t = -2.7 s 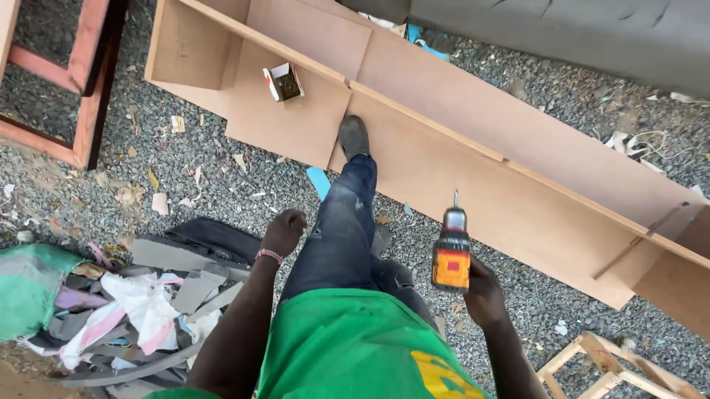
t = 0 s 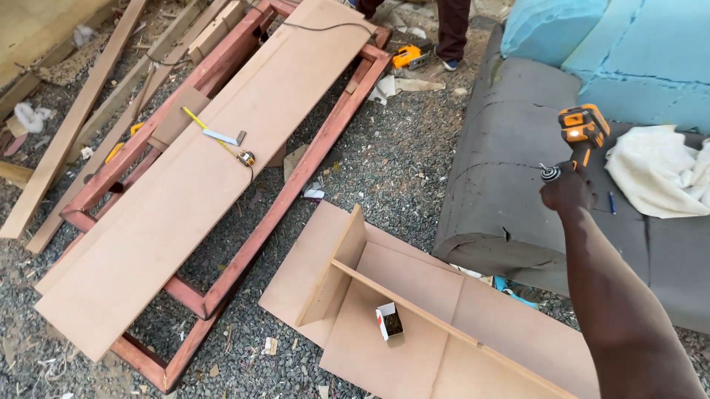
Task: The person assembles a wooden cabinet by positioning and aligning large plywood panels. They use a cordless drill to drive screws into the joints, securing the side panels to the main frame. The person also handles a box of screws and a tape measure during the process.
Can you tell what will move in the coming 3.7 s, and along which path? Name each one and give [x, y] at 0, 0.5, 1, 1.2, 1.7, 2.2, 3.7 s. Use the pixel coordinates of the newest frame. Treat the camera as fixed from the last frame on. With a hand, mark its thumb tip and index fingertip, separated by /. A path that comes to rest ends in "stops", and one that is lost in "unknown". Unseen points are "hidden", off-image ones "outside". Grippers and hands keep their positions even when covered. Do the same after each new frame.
orange cordless drill: [578, 140] [533, 168] [518, 188] [518, 188] hidden hidden hidden
red and white screw box: [389, 321] [389, 321] [389, 321] [389, 321] [389, 321] [397, 322] outside
small rectangular wood panel: [385, 341] [385, 341] [385, 341] [385, 341] [385, 341] [379, 335] [358, 376]
right hand: [543, 189]/[559, 168] [509, 217]/[509, 196] [481, 280]/[477, 277] [432, 398]/[428, 385] [409, 359]/[402, 356] [405, 327]/[411, 326] outside

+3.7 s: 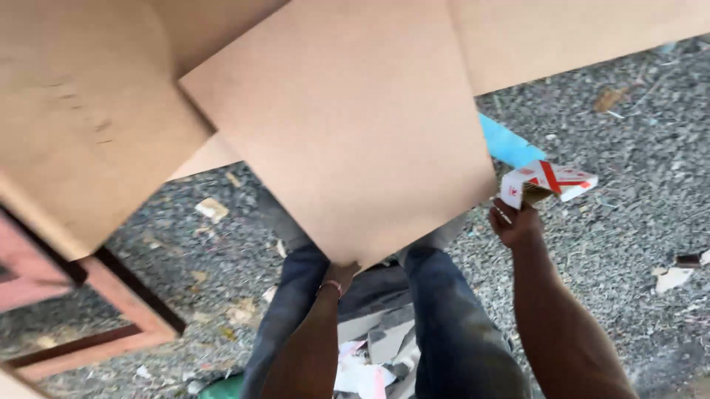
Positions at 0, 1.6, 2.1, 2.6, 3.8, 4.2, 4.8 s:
small rectangular wood panel: [349, 127] [628, 232] [588, 232] stops
slotted wooden cabinet frame with end panels: [111, 100] [111, 100] [111, 100] [111, 100] outside outside outside
left hand: [379, 265]/[365, 266] [611, 319]/[587, 302] [408, 275]/[412, 267] [115, 234]/[72, 222] [169, 291]/[180, 304] [163, 383]/[177, 384] unknown
right hand: [526, 200]/[512, 196] [664, 363]/[648, 344] [583, 331]/[567, 336] [578, 324]/[555, 303] outside outside outside

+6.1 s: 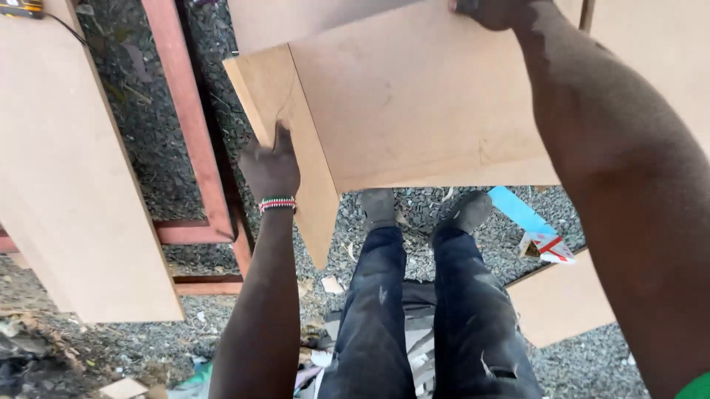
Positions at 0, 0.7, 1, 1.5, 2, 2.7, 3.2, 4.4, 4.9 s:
slotted wooden cabinet frame with end panels: [477, 100] [437, 107] [437, 97] [528, 81] outside outside outside outside outside
left hand: [286, 136]/[282, 137] [279, 116]/[283, 143] [275, 108]/[278, 128] [287, 140]/[259, 135] [318, 194]/[269, 173] outside outside outside outside

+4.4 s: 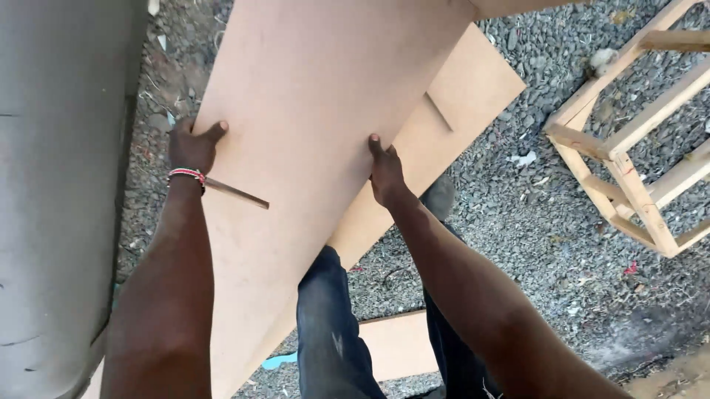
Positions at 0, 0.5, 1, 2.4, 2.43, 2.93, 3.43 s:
slotted wooden cabinet frame with end panels: [294, 183] [334, 210] [181, 182] stops
left hand: [232, 125]/[207, 125] [296, 155]/[272, 151] [315, 197]/[288, 185] outside outside outside outside
right hand: [375, 134]/[377, 141] [422, 169]/[425, 174] [413, 208]/[411, 203] outside outside outside outside

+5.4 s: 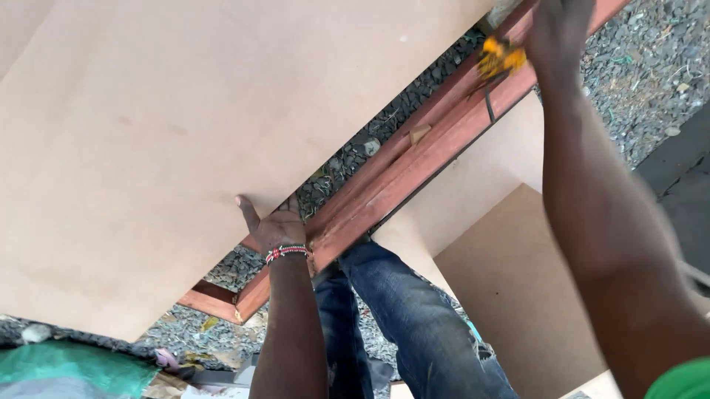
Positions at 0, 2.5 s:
yellow and black tape measure: [499, 58] outside
right hand: [570, 22]/outside outside

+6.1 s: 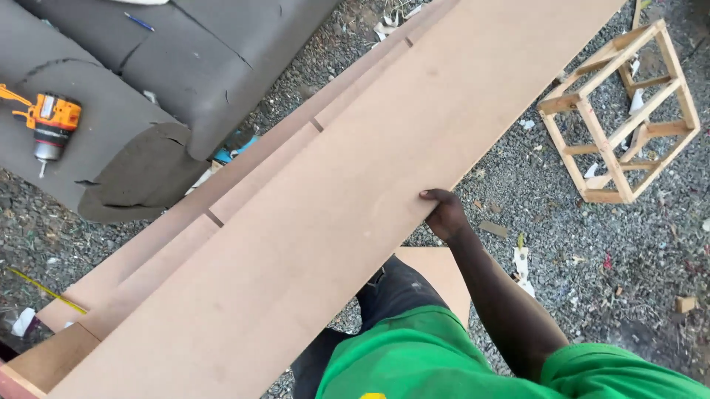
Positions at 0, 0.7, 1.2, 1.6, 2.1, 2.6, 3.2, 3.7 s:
long plain wood panel: [327, 205] [300, 223] [281, 239] [274, 234] [242, 261] [193, 319] [167, 338] [167, 345]
right hand: [426, 199]/[419, 185] [417, 189]/[405, 175] [397, 198]/[396, 196] [386, 192]/[382, 199] [357, 188]/[381, 182] [6, 371]/[10, 344] [28, 347]/[33, 346] [24, 349]/[30, 336]

